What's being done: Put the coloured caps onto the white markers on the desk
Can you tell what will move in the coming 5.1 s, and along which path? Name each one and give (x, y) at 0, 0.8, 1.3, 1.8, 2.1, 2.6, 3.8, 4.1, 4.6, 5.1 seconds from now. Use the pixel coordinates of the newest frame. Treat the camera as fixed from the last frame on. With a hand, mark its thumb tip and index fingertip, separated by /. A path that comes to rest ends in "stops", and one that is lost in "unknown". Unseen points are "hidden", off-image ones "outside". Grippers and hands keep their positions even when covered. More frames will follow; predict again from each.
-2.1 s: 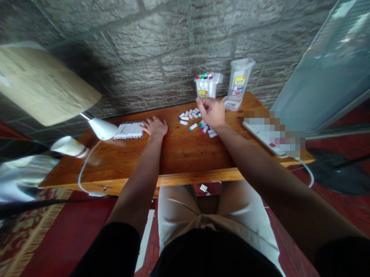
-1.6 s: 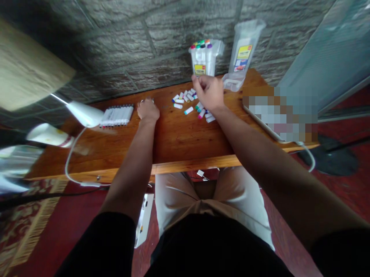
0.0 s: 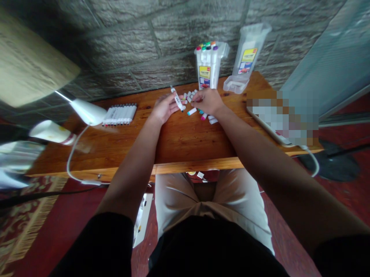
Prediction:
right hand: (193, 104)/(192, 102) (190, 105)/(190, 106) (188, 107)/(190, 107) (194, 102)/(194, 102) (197, 102)/(195, 103) (196, 98)/(193, 99) (188, 101)/(188, 96) (184, 105)/(186, 100) (185, 98)/(186, 98) (188, 95)/(189, 95)

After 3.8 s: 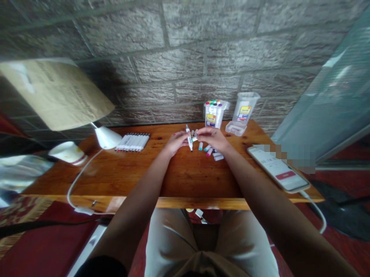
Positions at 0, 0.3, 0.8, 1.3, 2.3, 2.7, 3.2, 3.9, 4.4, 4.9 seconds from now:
white marker cap with dark end: (194, 138) (193, 140) (193, 139) (196, 136) (196, 136) (196, 136) (194, 145) (194, 143) (194, 146) (194, 146)
right hand: (197, 139)/(197, 135) (194, 142)/(195, 138) (194, 136)/(195, 136) (197, 134)/(198, 134) (191, 139)/(193, 136) (190, 139)/(193, 136) (190, 142)/(191, 140) (191, 147)/(191, 142) (190, 145)/(190, 142) (211, 118)/(207, 126)

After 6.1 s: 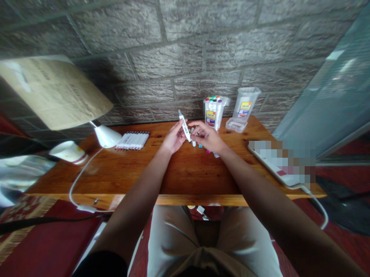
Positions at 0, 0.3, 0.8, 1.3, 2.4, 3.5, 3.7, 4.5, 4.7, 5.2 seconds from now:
white marker: (184, 127) (188, 130) (203, 123) (214, 120) (207, 127) (206, 128) (207, 129) (206, 129) (204, 129) (207, 128)
white marker cap with dark end: (194, 143) (194, 143) (194, 143) (195, 141) (193, 136) stops
left hand: (184, 119)/(186, 122) (188, 122)/(188, 127) (195, 128)/(192, 134) (200, 146)/(197, 145) (198, 140)/(198, 140) stops
right hand: (191, 138)/(189, 126) (191, 139)/(185, 126) (198, 124)/(196, 122) (213, 112)/(208, 122) (196, 125)/(198, 134) (195, 125)/(196, 135) (198, 123)/(197, 128) (195, 126)/(197, 136) (195, 126)/(195, 133) (198, 124)/(197, 129)

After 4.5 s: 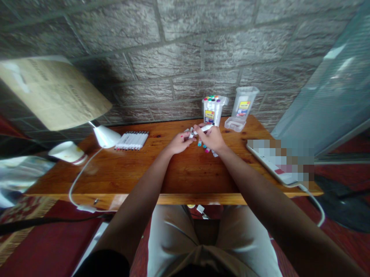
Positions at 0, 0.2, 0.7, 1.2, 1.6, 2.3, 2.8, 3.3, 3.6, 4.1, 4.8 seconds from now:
white marker: (205, 129) (203, 129) (206, 128) (210, 126) (208, 127) (210, 126) (208, 127) (212, 125) stops
white marker cap with teal end: (199, 143) (199, 143) (199, 143) (199, 143) (199, 143) (199, 143) (199, 143) (199, 143) (200, 143) (201, 140) (192, 135)
left hand: (194, 140)/(196, 141) (194, 140)/(196, 141) (195, 140)/(197, 140) (197, 141)/(194, 139) (197, 141)/(195, 140) (197, 140)/(196, 141) (198, 141)/(195, 141) (196, 140)/(194, 134) (201, 140)/(198, 139) (199, 144)/(201, 139) (195, 137)/(196, 137)
right hand: (194, 126)/(195, 135) (193, 126)/(194, 133) (197, 124)/(195, 128) (200, 119)/(197, 128) (197, 121)/(197, 132) (200, 119)/(198, 128) (198, 121)/(197, 128) (202, 117)/(200, 124) (203, 117)/(200, 124) (203, 117)/(200, 124) (206, 115)/(201, 123)

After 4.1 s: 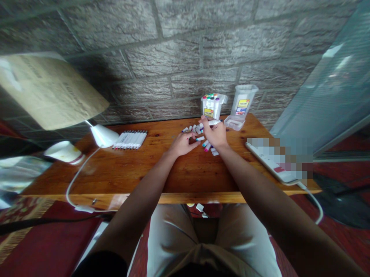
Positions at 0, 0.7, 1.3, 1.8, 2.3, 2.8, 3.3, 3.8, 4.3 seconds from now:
white marker: (210, 124) (212, 122) (207, 125) (207, 126) (206, 125) (211, 124) (207, 125) (201, 130) (211, 125)
white marker cap with teal end: (200, 138) (191, 134) stops
left hand: (198, 143)/(200, 138) (194, 136)/(195, 136) (198, 140)/(192, 137) stops
right hand: (201, 116)/(199, 123) (205, 114)/(200, 121) (197, 117)/(194, 129) (198, 118)/(195, 125) (195, 121)/(196, 133) (201, 116)/(198, 122) (196, 119)/(194, 129) (190, 126)/(193, 137) (202, 117)/(199, 125)

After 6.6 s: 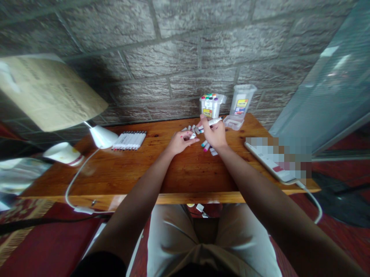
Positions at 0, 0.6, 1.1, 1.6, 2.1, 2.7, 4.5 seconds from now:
white marker: (210, 123) (206, 124) (213, 122) (216, 119) (214, 126) (196, 139) (217, 123)
right hand: (201, 115)/(198, 127) (195, 118)/(193, 129) (205, 112)/(200, 121) (210, 107)/(205, 124) (213, 107)/(211, 123) (183, 136)/(189, 148) (217, 106)/(211, 126)

